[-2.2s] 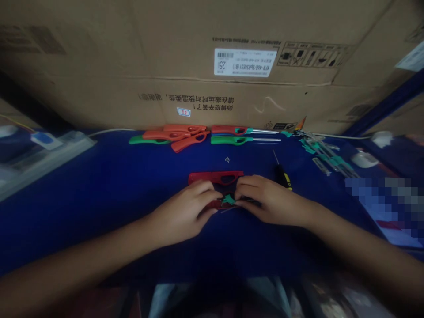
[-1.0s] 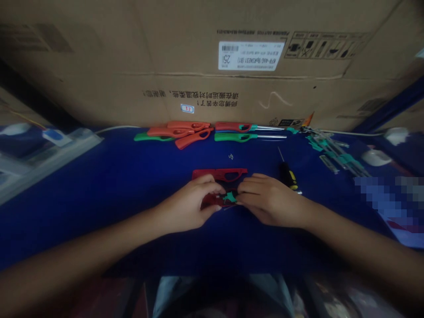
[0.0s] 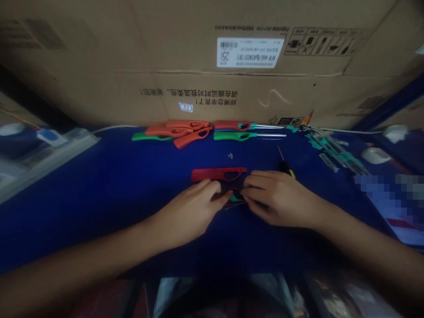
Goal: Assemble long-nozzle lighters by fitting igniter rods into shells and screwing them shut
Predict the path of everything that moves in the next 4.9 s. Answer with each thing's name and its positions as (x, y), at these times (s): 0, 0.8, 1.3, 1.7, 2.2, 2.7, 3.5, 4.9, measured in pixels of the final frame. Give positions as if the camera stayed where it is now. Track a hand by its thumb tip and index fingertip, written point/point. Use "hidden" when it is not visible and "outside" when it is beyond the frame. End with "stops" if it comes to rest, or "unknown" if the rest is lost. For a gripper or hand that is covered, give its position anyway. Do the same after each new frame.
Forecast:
small clear gas tank with valve: hidden hidden hidden hidden hidden hidden (279, 157) (231, 198)
left hand: (215, 206)/(233, 195) (218, 206)/(235, 195) (217, 205)/(235, 196) (213, 205)/(236, 197) (212, 202)/(235, 195) (212, 203)/(232, 190) (210, 203)/(224, 192) (227, 200)/(235, 201)
right hand: (247, 199)/(244, 201) (251, 206)/(250, 207) (252, 205)/(251, 207) (251, 204)/(251, 206) (276, 153)/(273, 152) unknown

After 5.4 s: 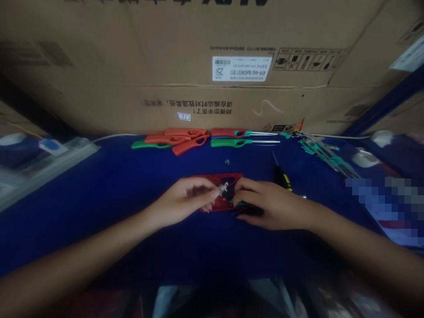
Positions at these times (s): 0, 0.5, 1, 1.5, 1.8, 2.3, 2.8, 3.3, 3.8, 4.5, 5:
small clear gas tank with valve: (219, 190) (220, 195) (221, 196) (221, 196) (222, 199) (222, 199) (223, 200) stops
left hand: (222, 194)/(220, 196) (223, 202)/(220, 198) (223, 203)/(222, 197) (221, 203)/(221, 196) (221, 205)/(222, 198) (222, 205)/(223, 199) (223, 205)/(224, 199) (223, 205)/(225, 199) (223, 206)/(225, 200) (225, 206)/(227, 201) (225, 208)/(227, 203)
right hand: (242, 216)/(236, 208) (238, 203)/(238, 204) (234, 201)/(235, 202) (231, 200)/(234, 201) (233, 198)/(235, 203) (236, 199)/(237, 204) (235, 202)/(234, 206) stops

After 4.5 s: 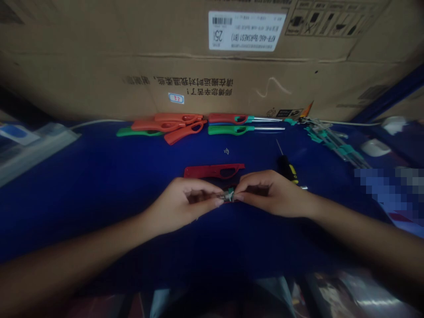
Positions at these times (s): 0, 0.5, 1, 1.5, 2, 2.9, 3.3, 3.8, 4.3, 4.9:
right hand: (236, 198)/(235, 203) (235, 200)/(234, 204) (234, 190)/(236, 193) stops

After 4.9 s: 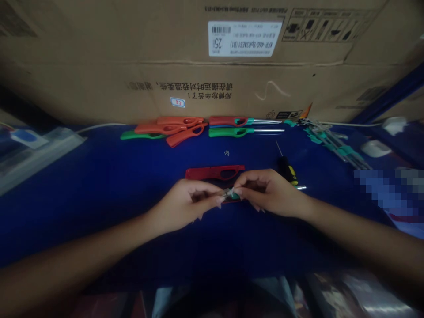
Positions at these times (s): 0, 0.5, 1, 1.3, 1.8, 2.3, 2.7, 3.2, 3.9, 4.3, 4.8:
small clear gas tank with valve: (225, 194) (225, 193) (225, 193) (225, 191) (225, 190) (225, 189) (218, 192) (214, 199) stops
left hand: (223, 199)/(226, 198) (223, 198)/(226, 196) (224, 198)/(227, 198) (223, 193)/(221, 208) (224, 193)/(219, 208) (224, 194)/(224, 203) (215, 194)/(216, 192) (211, 202)/(215, 201) (209, 202)/(211, 203) (208, 203)/(209, 203) (209, 203)/(215, 205)
right hand: (232, 192)/(235, 196) (233, 190)/(235, 195) (232, 193)/(235, 197) (232, 185)/(238, 192) (231, 185)/(236, 190) (231, 190)/(237, 191) (238, 177)/(234, 179) (241, 193)/(229, 187) (243, 203)/(244, 200) (246, 202)/(248, 201) (249, 202)/(247, 204)

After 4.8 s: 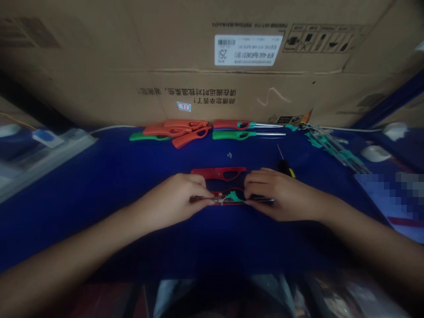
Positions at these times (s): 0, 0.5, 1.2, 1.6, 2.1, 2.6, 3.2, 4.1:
left hand: (212, 202)/(217, 204) (217, 202)/(221, 204) (217, 201)/(218, 203) (214, 201)/(218, 201) (219, 211)/(231, 202) (214, 205)/(232, 200) (206, 181)/(214, 177) (202, 183)/(209, 178)
right hand: (250, 202)/(248, 204) (245, 214)/(222, 199) (243, 215)/(223, 198) (249, 196)/(234, 188) (247, 199)/(247, 199) (252, 194)/(252, 195) (255, 176)/(235, 171) (253, 194)/(234, 170)

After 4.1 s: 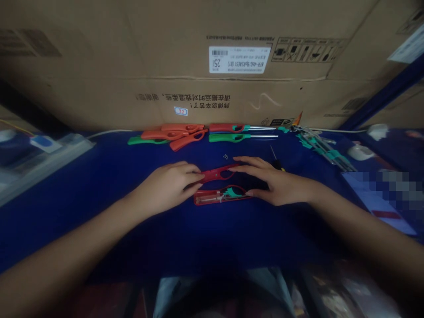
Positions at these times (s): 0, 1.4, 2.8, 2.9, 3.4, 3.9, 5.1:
red lighter shell cover half: (214, 174) (219, 186) (217, 191) (217, 190) (217, 188) (218, 189) (220, 181)
red lighter shell with igniter rod: (224, 196) (224, 194) (221, 196) (221, 195) (221, 191) (222, 192) (225, 185)
left hand: (199, 184)/(206, 179) (207, 194)/(215, 184) (203, 200)/(205, 191) (202, 200)/(205, 190) (203, 194)/(205, 188) (206, 195)/(207, 190) (213, 191)/(216, 182)
right hand: (248, 193)/(229, 171) (232, 198)/(228, 181) (230, 199)/(224, 183) (230, 200)/(224, 183) (235, 193)/(229, 188) (235, 194)/(232, 190) (240, 187)/(235, 175)

